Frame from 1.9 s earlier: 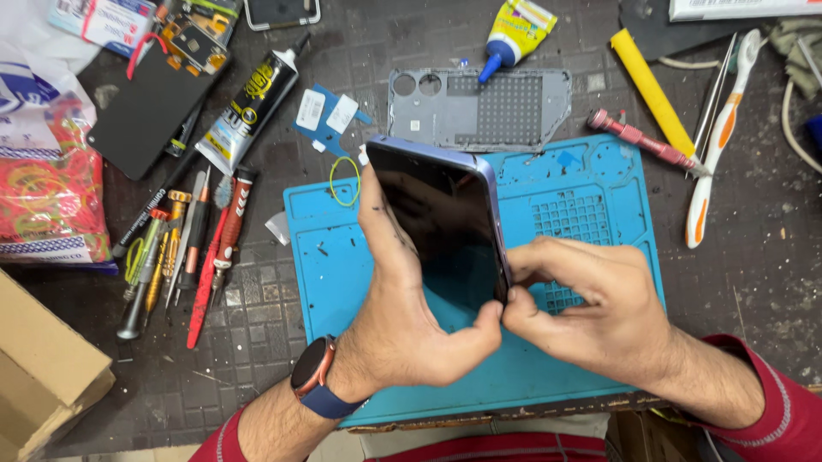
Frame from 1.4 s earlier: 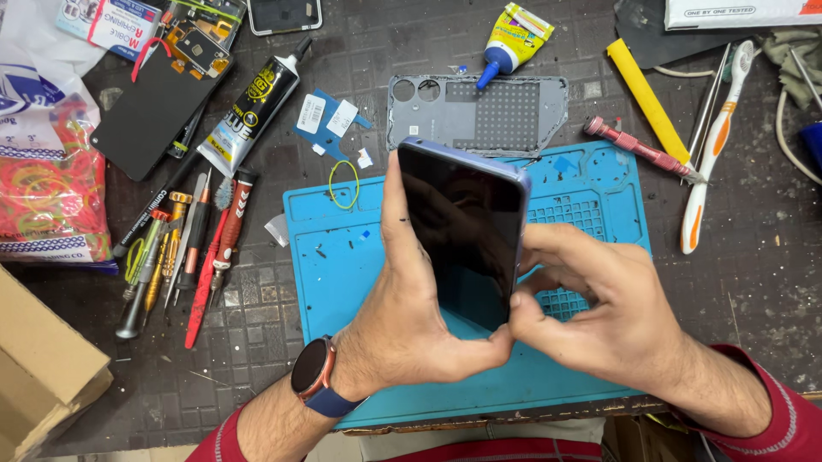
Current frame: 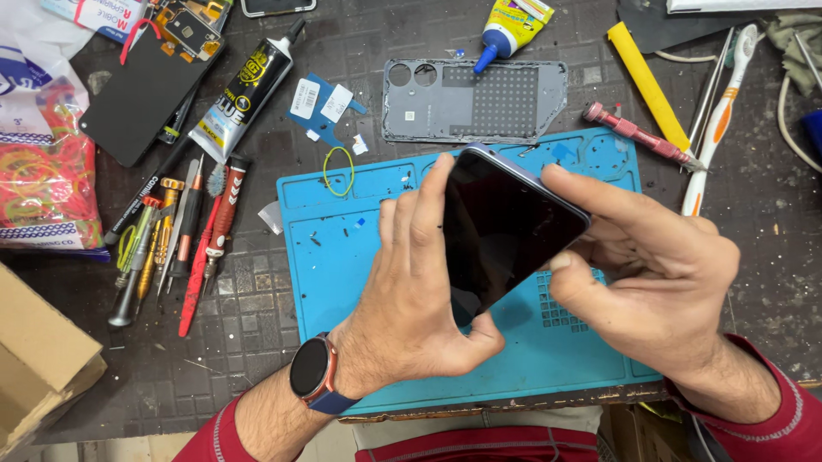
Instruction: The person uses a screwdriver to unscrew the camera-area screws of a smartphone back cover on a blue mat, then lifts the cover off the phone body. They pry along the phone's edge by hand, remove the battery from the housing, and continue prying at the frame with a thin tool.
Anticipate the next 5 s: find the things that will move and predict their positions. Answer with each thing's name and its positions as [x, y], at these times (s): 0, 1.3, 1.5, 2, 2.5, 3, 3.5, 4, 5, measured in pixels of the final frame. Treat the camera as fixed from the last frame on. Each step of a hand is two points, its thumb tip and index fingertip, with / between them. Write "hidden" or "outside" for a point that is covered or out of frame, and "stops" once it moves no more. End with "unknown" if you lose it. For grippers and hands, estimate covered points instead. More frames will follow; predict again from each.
smartphone body with black screen: [498, 234] [503, 237] [503, 241] [517, 271] [530, 285] [539, 299] [485, 288] [503, 210] [397, 233]
purple phone frame housing: [529, 186] [544, 199] [544, 204] [532, 234] [525, 260] [532, 282] [487, 288] [527, 204] [402, 248]
left hand: [477, 307]/[439, 163] [447, 313]/[454, 168] [438, 307]/[464, 161] [435, 263]/[515, 213] [469, 277]/[495, 262] [493, 286]/[509, 289] [495, 297]/[509, 324] [444, 262]/[327, 201] [387, 214]/[323, 136]
right hand: [564, 255]/[564, 175] [600, 248]/[585, 191] [603, 250]/[581, 195] [599, 290]/[567, 213] [599, 287]/[572, 256] [612, 303]/[587, 287] [556, 364]/[522, 252] [523, 289]/[538, 240] [508, 309]/[470, 265]

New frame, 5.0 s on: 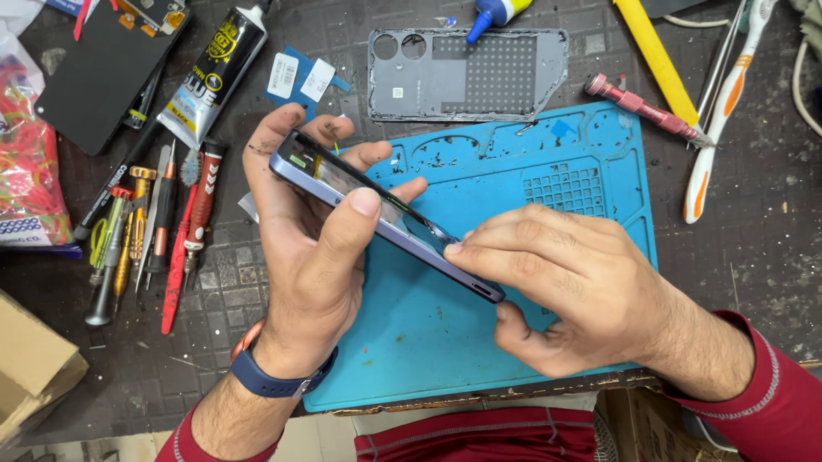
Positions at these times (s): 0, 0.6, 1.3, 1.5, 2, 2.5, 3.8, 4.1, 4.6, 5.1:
smartphone body with black screen: [385, 218] [395, 233] [405, 243] [401, 240] [416, 236] [421, 210] [466, 264] [464, 267] [468, 269] [475, 275]
purple phone frame housing: [392, 234] [388, 257] [401, 267] [395, 262] [427, 238] [434, 206] [500, 275] [498, 279] [506, 281] [519, 279]
white phone battery with yellow edges: [392, 213] [395, 228] [421, 246] [419, 243] hidden hidden hidden hidden hidden hidden
left hand: [374, 199]/[303, 114] [462, 283]/[324, 136] [494, 300]/[379, 191] [487, 296]/[369, 192] [470, 279]/[378, 161] [469, 257]/[399, 131] [493, 278]/[430, 156] [494, 281]/[432, 162] [500, 285]/[435, 165] [511, 290]/[445, 175]
right hand: [504, 295]/[463, 250] [513, 302]/[485, 262] [486, 295]/[481, 256] [478, 296]/[482, 262] [476, 285]/[477, 264] [470, 259]/[492, 251] [473, 207]/[455, 160] [473, 218]/[455, 169] [483, 235]/[459, 176] [494, 214]/[475, 173]

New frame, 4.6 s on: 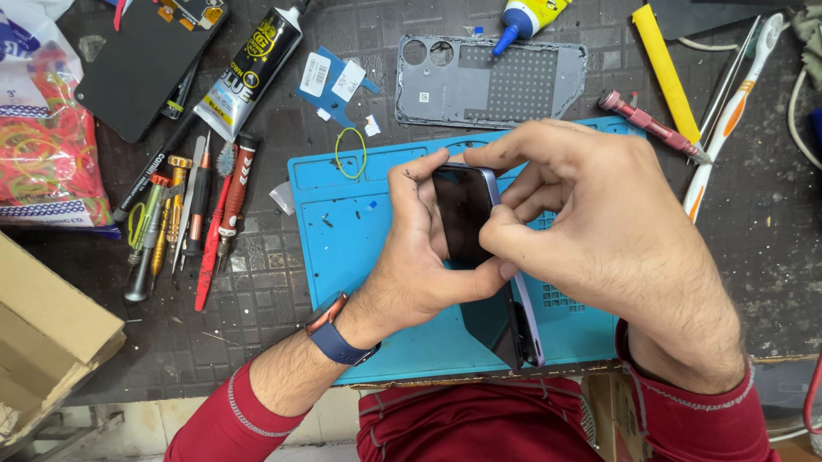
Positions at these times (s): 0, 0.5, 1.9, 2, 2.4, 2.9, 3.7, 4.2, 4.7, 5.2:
smartphone body with black screen: [478, 257] [485, 262] [442, 270] [439, 268] [426, 265] [426, 265] [425, 263] [423, 262] [432, 269] [429, 265]
purple phone frame housing: [514, 269] [525, 269] [509, 258] [517, 252] [581, 131] [568, 102] [533, 65] [510, 64] [508, 62] [496, 68]
white phone battery with yellow edges: hidden hidden hidden [444, 253] [427, 247] stops
left hand: [507, 273]/[449, 154] [517, 278]/[459, 165] [449, 249]/[449, 149] [442, 250]/[449, 148] [424, 241]/[438, 145] [424, 244]/[444, 141] [422, 243]/[436, 142] [401, 237]/[432, 132] [396, 228]/[469, 132] [389, 221]/[456, 125]
right hand: [496, 227]/[475, 168] [507, 207]/[491, 165] [557, 159]/[539, 133] [579, 143]/[559, 120] [715, 45]/[721, 3] [694, 64]/[662, 31] [649, 59]/[641, 47] [593, 49]/[600, 89] [597, 37]/[609, 53] [575, 59]/[570, 62]

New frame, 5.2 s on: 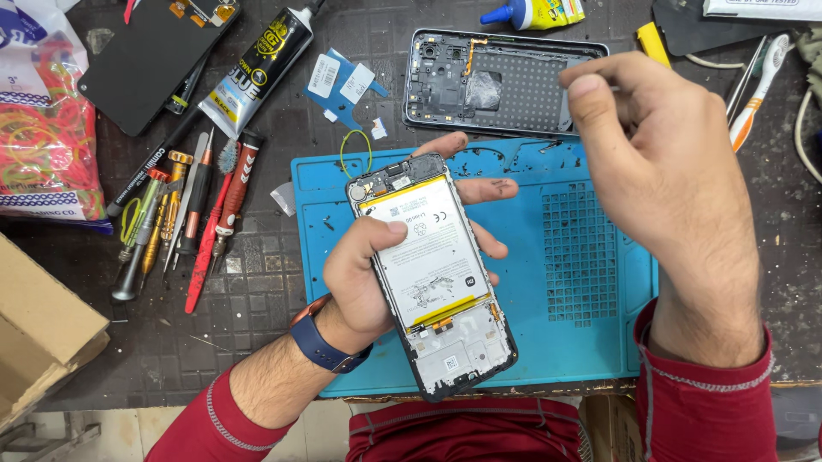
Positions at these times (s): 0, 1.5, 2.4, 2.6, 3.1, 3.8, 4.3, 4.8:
smartphone body with black screen: [432, 276] [462, 267] [460, 263] [454, 263] [479, 253] stops
white phone battery with yellow edges: [426, 254] [465, 267] [447, 265] [441, 267] [461, 259] stops
left hand: [394, 228]/[462, 137] [457, 286]/[380, 195] [521, 377]/[505, 370] [517, 375]/[504, 367] [517, 370]/[502, 362] [536, 391]/[520, 379] [539, 384]/[515, 376] [533, 348]/[529, 341]
right hand: [582, 77]/[576, 81] [467, 253]/[480, 238] [458, 261]/[453, 228] [443, 266]/[431, 227] [409, 421]/[350, 362] [408, 395]/[350, 369] [561, 173]/[528, 132] [665, 65]/[654, 66]

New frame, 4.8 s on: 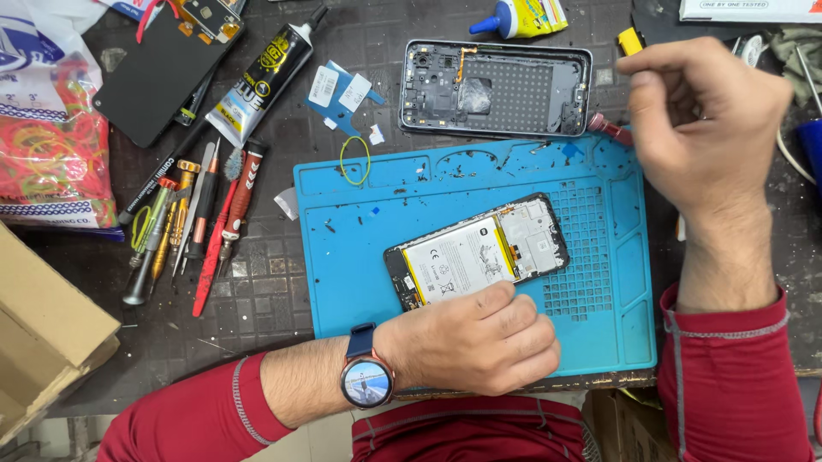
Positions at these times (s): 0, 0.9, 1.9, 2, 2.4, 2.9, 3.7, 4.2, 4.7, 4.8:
smartphone body with black screen: [477, 254] [477, 254] [477, 254] [477, 254] [473, 261] [479, 240] [446, 237] stops
metal tweezers: [709, 103] [709, 103] [753, 48] [770, 25] [776, 53] [784, 94] [720, 339] [569, 360] [555, 367] [557, 364]
left hand: [533, 348]/[528, 341] [528, 345]/[533, 310] [436, 286]/[387, 223] [460, 299]/[410, 217] [472, 308]/[440, 240] [477, 256]/[458, 235] [398, 218]/[475, 193] [405, 216]/[476, 193] [407, 216]/[483, 197] [407, 218]/[487, 201]
right hand: [649, 71]/[639, 72] [706, 91]/[738, 75] [706, 90]/[722, 88] [732, 79]/[755, 67] outside/[778, 96] outside/[796, 37] [643, 282]/[619, 221] [531, 322]/[547, 319] [520, 328]/[528, 325] [530, 328]/[532, 322]

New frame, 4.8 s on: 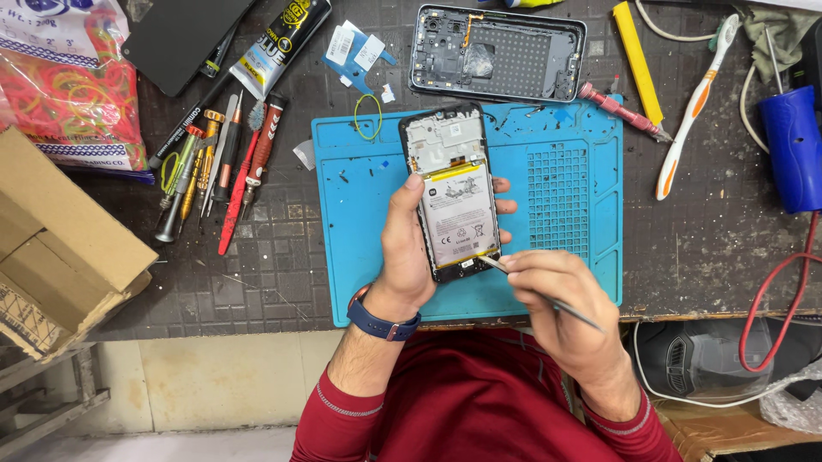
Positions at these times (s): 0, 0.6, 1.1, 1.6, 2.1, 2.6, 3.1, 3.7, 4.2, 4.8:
smartphone body with black screen: [450, 191] [486, 212] [488, 215] [489, 219] [490, 219] [477, 217] [444, 205] [447, 202] [447, 210] [438, 209]
white phone battery with yellow edges: [457, 213] [478, 238] [481, 240] [486, 244] [481, 245] [484, 246] [460, 232] [479, 224] [513, 215] [671, 194]
metal tweezers: [542, 294] [564, 230] [540, 231] [526, 146] [517, 155] [524, 184] [573, 213] [507, 240] [558, 233] [760, 196]
left hand: [410, 174]/[485, 161] [444, 211]/[510, 201] [447, 220]/[509, 212] [451, 230]/[519, 210] [436, 193]/[517, 206] [457, 219]/[513, 202] [437, 217]/[483, 173] [466, 221]/[482, 173] [451, 217]/[478, 166] [445, 212]/[484, 165]
right hand: [518, 279]/[520, 273] [535, 216]/[548, 211] [514, 212]/[526, 213] [513, 165]/[513, 148] [500, 181]/[499, 164] [510, 199]/[508, 188] [529, 227]/[549, 209] [479, 262]/[497, 223] [536, 232]/[541, 222] [692, 217]/[674, 197]

